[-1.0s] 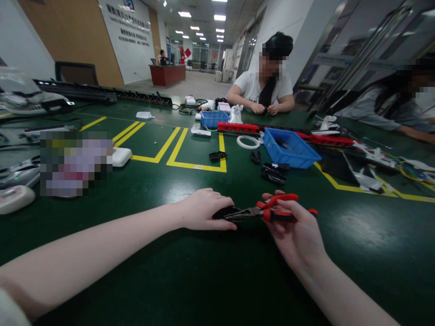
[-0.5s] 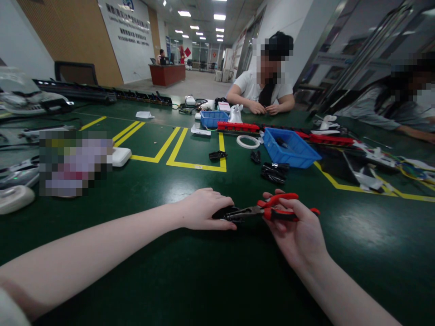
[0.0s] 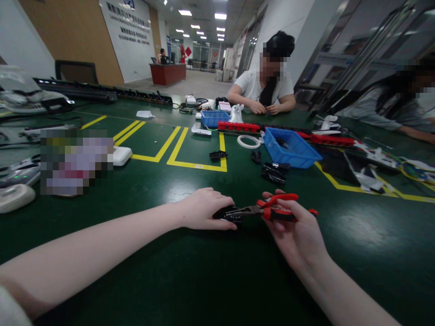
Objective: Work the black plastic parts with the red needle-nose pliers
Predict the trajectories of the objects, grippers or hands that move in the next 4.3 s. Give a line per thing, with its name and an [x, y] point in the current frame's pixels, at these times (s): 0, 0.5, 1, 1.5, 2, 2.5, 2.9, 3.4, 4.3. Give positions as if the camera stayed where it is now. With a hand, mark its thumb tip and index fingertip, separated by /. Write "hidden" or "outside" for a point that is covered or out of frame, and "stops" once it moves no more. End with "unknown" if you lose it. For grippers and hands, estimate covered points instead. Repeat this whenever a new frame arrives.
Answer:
red needle-nose pliers: [266, 208] [266, 209] [267, 209] [264, 210] [265, 211] [268, 211] [270, 209] [278, 207] [281, 203]
right hand: [275, 199]/[278, 191] [274, 200]/[278, 192] [278, 196]/[278, 191] [285, 192]/[276, 192] [284, 193]/[278, 191] [285, 192]/[277, 188] [288, 191]/[280, 188] [297, 189]/[290, 182] [301, 180]/[300, 175]

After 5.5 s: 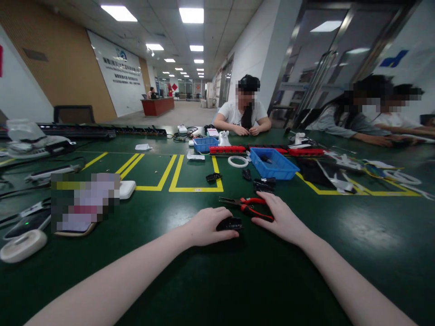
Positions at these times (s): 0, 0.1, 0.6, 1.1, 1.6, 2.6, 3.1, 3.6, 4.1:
red needle-nose pliers: [247, 205] [247, 204] [247, 205] [250, 209] [251, 208] [255, 212] [254, 218] stops
right hand: [253, 217]/[256, 193] [251, 216]/[251, 194] [251, 215]/[249, 197] [254, 219]/[249, 200] [263, 218]/[253, 206] [255, 214]/[254, 211] [253, 215]/[252, 214] [254, 214]/[252, 215] [256, 213]/[253, 217]

